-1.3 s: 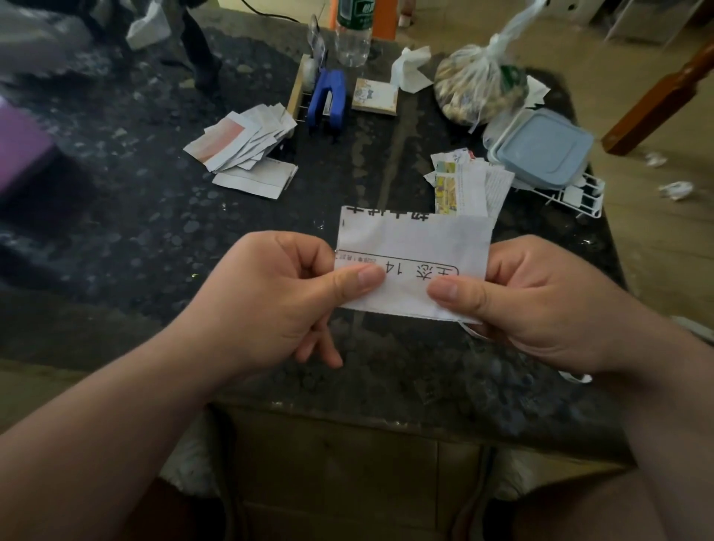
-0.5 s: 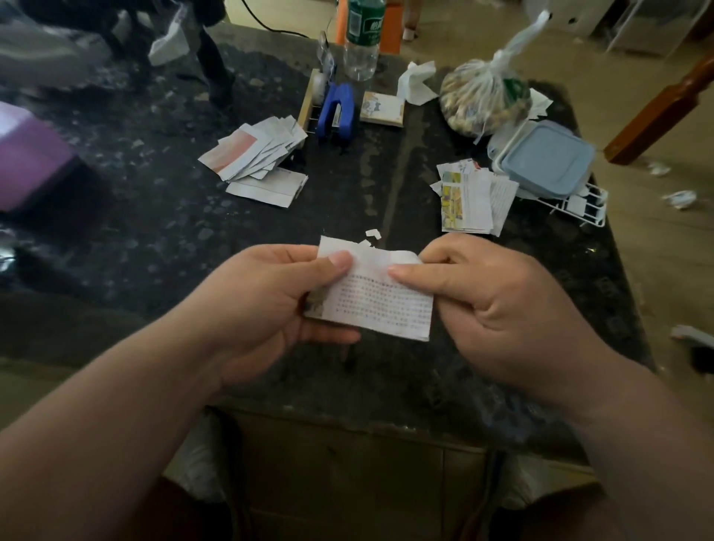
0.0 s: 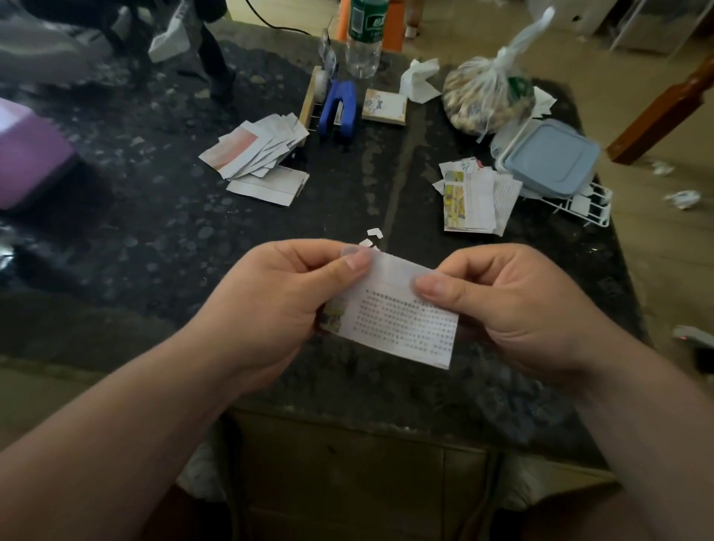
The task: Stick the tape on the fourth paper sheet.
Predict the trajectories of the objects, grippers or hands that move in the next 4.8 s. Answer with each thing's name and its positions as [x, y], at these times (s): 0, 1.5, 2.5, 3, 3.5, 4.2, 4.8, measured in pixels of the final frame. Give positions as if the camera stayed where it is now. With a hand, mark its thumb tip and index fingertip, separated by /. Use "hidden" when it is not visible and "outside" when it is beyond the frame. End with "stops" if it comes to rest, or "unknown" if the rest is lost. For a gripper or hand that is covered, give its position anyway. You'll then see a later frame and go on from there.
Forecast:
folded newspaper sheet marked 14: [393, 309] [484, 202] stops
white double-sided tape roll: [493, 332] [493, 332] [487, 316] [487, 297] [477, 311] hidden hidden
left hand: [364, 263]/[384, 266] [296, 161]/[295, 245] [416, 274]/[460, 249] [443, 294]/[463, 245] [452, 261]/[450, 240] [439, 263]/[454, 264] [416, 266]/[425, 272]
right hand: [420, 285]/[417, 302] [465, 271]/[490, 253] [476, 272]/[465, 303] [468, 260]/[460, 283] [464, 263]/[447, 287] [436, 273]/[430, 309] [418, 322]/[428, 328]

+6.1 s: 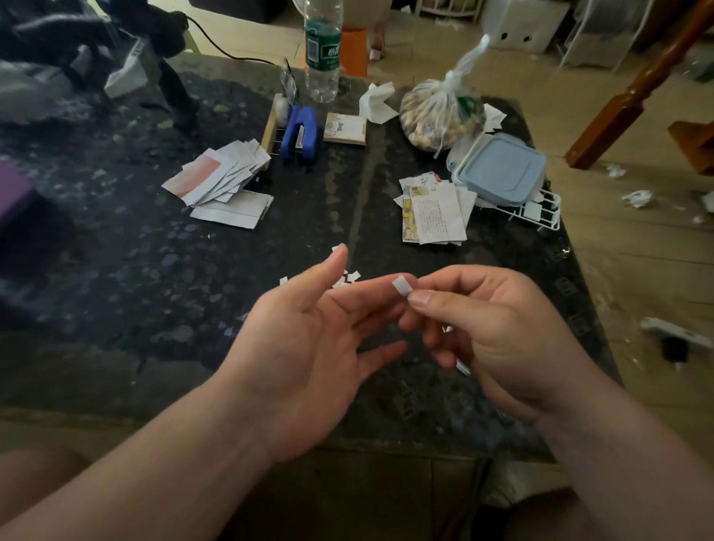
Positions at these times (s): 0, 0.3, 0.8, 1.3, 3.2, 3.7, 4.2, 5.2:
small piece of tape: [402, 286] [402, 277] [417, 264] [414, 262] hidden hidden [350, 196] hidden
left hand: [344, 258]/[421, 292] [359, 260]/[423, 287] [391, 305]/[411, 257] [381, 314]/[453, 275] unknown
right hand: [410, 300]/[400, 303] [409, 287]/[402, 308] [418, 275]/[416, 290] [416, 272]/[411, 292] [500, 184]/[460, 221] [495, 293]/[486, 262] [383, 200]/[400, 224] [408, 248]/[416, 279]

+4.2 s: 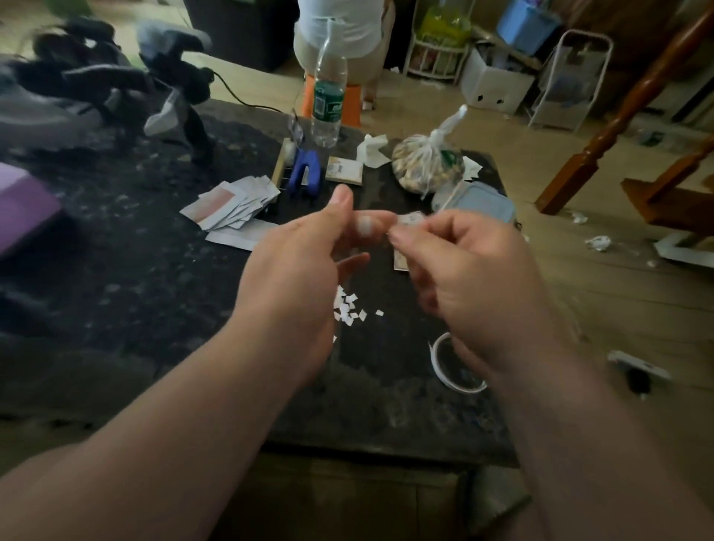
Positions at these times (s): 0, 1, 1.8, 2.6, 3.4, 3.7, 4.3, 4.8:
small piece of tape: [365, 226] hidden hidden [404, 268] [404, 269] [405, 271] [404, 273] [396, 282]
left hand: [349, 190]/[398, 221] [408, 281]/[416, 291] [381, 309]/[414, 257] [387, 313]/[405, 251] [385, 313]/[405, 252] [388, 311]/[412, 255] [390, 310]/[410, 256] [384, 297]/[404, 270]
right hand: [390, 230]/[401, 248] [406, 267]/[412, 291] [411, 280]/[393, 291] [404, 282]/[392, 287] [397, 283]/[394, 289] [409, 280]/[398, 289] [407, 277]/[403, 290] [404, 288]/[403, 297]

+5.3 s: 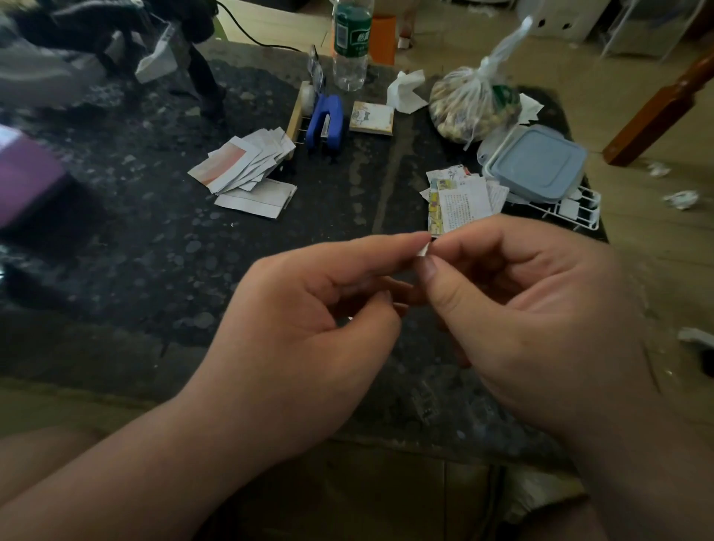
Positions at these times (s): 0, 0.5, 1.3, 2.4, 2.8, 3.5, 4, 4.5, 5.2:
small piece of tape: [424, 250] [423, 248] [421, 248] [425, 255] [417, 263] [408, 258] [421, 251] [424, 251] [430, 260]
left hand: [394, 292]/[433, 234] [383, 295]/[432, 220] [390, 295]/[431, 229] [397, 294]/[447, 237] [402, 279]/[432, 258] [402, 280]/[432, 254] [393, 297]/[430, 229] [400, 299]/[437, 226] [407, 300]/[448, 241]
right hand: [411, 261]/[417, 265] [415, 263]/[414, 260] [417, 260]/[414, 260] [416, 262]/[420, 269] [409, 275]/[417, 280] [401, 270]/[404, 272] [403, 259]/[406, 272] [412, 259]/[411, 271] [416, 265]/[422, 279]

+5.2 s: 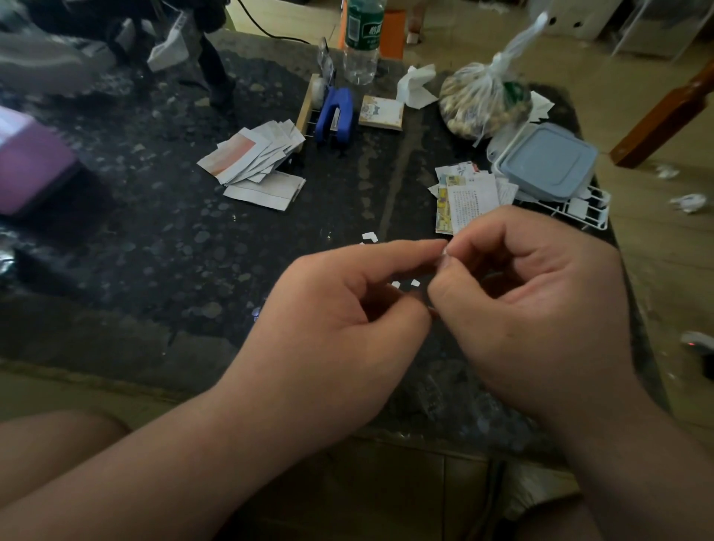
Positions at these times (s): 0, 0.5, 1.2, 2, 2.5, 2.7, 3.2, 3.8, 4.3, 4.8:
folded newspaper sheet marked 15: [232, 154] [232, 154] [232, 154] [232, 154] [222, 153] [223, 148] [241, 192] [414, 325] [484, 377] [509, 354]
small piece of tape: [445, 252] [431, 263] hidden hidden hidden hidden hidden hidden hidden [431, 294]
left hand: [421, 291]/[463, 233] [421, 276]/[440, 269] [287, 197]/[295, 232] [159, 187]/[224, 226] [121, 157]/[173, 181] [96, 152]/[161, 174] [179, 172]/[168, 170] [392, 327]/[382, 273] [433, 355]/[427, 305] [417, 334]/[451, 292]
right hand: [431, 256]/[436, 271] [422, 274]/[432, 285] [396, 272]/[396, 282] [282, 195]/[293, 188] [216, 171]/[237, 128] [219, 151]/[240, 152] [244, 174]/[242, 177] [395, 285]/[383, 302] [459, 328]/[435, 342] [459, 312]/[431, 337]

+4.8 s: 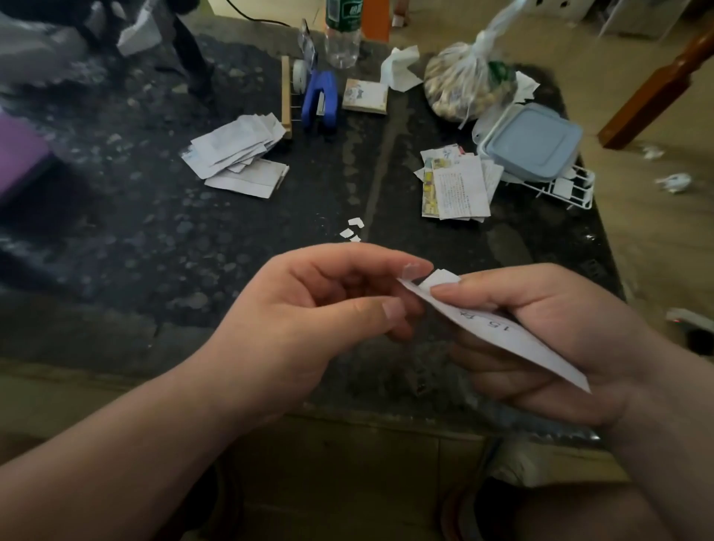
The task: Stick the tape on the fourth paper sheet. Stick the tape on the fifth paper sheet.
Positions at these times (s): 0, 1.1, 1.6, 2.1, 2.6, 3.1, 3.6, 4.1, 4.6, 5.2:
folded newspaper sheet marked 15: [491, 329] [486, 362] [446, 323] [435, 332] [423, 343] [438, 361] [403, 316] [416, 360] stops
white double-sided tape roll: [474, 340] [474, 340] [474, 340] [474, 340] [474, 340] [474, 340] [474, 340] [474, 340] [481, 311] [464, 291]
left hand: [397, 311]/[430, 269] [418, 321]/[409, 335] [394, 310]/[408, 322] [333, 234]/[420, 292] [369, 265]/[418, 294] [394, 275]/[386, 321] [383, 303]/[380, 319] [361, 308]/[355, 338] [378, 265]/[385, 276] [434, 276]/[448, 243]
right hand: [440, 290]/[412, 315] [434, 262]/[432, 296] [432, 294]/[431, 256] [396, 283]/[401, 289] [410, 266]/[407, 283] [422, 285]/[421, 298] [417, 287]/[406, 305] [420, 334]/[428, 326] [478, 333]/[486, 341] [465, 326]/[464, 323]

